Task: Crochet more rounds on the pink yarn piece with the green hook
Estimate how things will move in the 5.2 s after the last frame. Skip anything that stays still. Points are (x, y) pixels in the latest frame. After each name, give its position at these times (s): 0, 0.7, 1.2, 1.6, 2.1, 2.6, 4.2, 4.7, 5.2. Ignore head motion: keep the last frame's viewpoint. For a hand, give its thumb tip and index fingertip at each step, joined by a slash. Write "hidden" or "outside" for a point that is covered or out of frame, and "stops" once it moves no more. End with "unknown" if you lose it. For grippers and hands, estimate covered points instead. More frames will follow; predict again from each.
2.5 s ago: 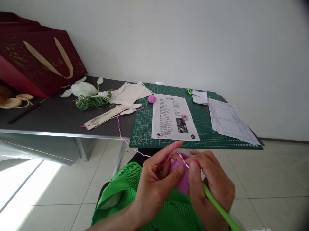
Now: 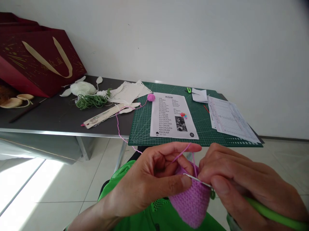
pink crocheted piece: (190, 198) (199, 205) (184, 166) (185, 169) (189, 182) (193, 183) (187, 180) (188, 189) (191, 187)
green-handled crochet hook: (249, 202) (265, 218) (218, 197) (214, 195) (242, 206) (239, 198) (222, 200) (236, 204) (248, 194)
left hand: (196, 180)/(202, 147) (208, 190)/(214, 154) (186, 166)/(188, 139) (191, 159)/(184, 135) (196, 162)/(192, 140) (200, 171)/(201, 145) (195, 168)/(194, 144) (200, 177)/(199, 150) (199, 180)/(200, 154)
right hand: (206, 176)/(206, 194) (226, 186)/(210, 192) (196, 158)/(196, 178) (199, 179)/(191, 166) (215, 172)/(211, 189) (221, 174)/(217, 188) (204, 175)/(196, 177) (219, 170)/(210, 192) (230, 174)/(222, 202)

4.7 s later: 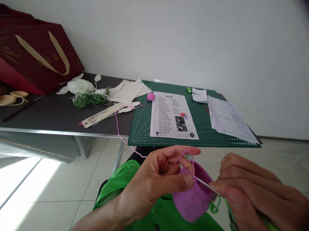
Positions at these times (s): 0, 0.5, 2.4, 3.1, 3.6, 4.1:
pink crocheted piece: (193, 194) (195, 191) (208, 183) (208, 184) (213, 192) (223, 197)
green-handled crochet hook: (244, 210) (255, 199) hidden (240, 198) (248, 200) (265, 206)
left hand: (205, 182)/(203, 153) (205, 184)/(204, 157) (218, 190)/(212, 138) (215, 182)/(214, 135) (214, 186)/(216, 139) (228, 191)/(228, 137)
right hand: (225, 174)/(215, 197) (237, 179)/(227, 207) unknown

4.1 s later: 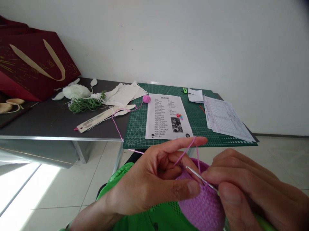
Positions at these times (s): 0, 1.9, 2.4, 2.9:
pink crocheted piece: (202, 199) (207, 206) (207, 209) (200, 186)
green-handled crochet hook: (239, 207) (248, 216) (245, 219) (242, 223)
left hand: (208, 192)/(210, 140) (216, 219)/(216, 146) (222, 207)/(221, 151) (202, 181)/(204, 142)
right hand: (213, 175)/(208, 188) (234, 211)/(218, 195) unknown

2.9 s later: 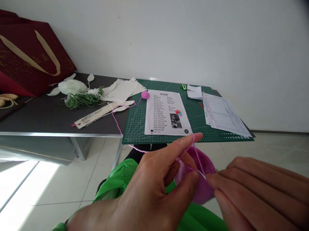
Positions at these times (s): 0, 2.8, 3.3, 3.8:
pink crocheted piece: (199, 177) (199, 201) (185, 181) (179, 162)
green-handled crochet hook: (239, 209) (235, 213) (220, 206) (208, 197)
left hand: (201, 172)/(203, 134) (211, 196)/(213, 157) (200, 175)/(188, 138) (194, 170)/(183, 136)
right hand: (198, 180)/(201, 181) (209, 184)/(208, 201) (192, 163)/(198, 193) (188, 173)/(184, 167)

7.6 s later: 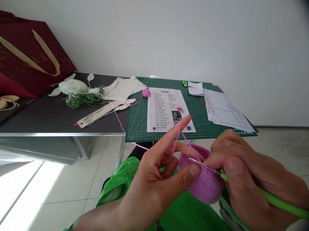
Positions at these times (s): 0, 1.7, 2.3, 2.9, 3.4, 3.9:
pink crocheted piece: (203, 176) (207, 204) (196, 172) (187, 154) (200, 178) (201, 182)
green-handled crochet hook: (251, 189) hidden (238, 207) (221, 191) (233, 198) (246, 205)
left hand: (203, 173)/(191, 117) (220, 222)/(214, 134) (200, 176)/(193, 129) (200, 156)/(179, 122) (211, 180)/(193, 127) (211, 170)/(198, 132)

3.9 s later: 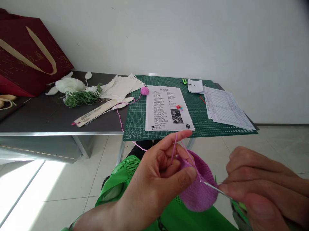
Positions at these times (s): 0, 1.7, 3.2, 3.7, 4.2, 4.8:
pink crocheted piece: (197, 184) (191, 173) (197, 169) (196, 166) (196, 164) (199, 186)
green-handled crochet hook: (244, 209) (221, 191) hidden hidden (243, 181) (242, 181)
left hand: (208, 171)/(196, 131) (194, 166)/(190, 131) (212, 200)/(191, 121) (182, 138)/(194, 130) (177, 149)/(191, 133) (195, 162)/(186, 114)
right hand: (231, 186)/(222, 201) (207, 175)/(196, 171) unknown

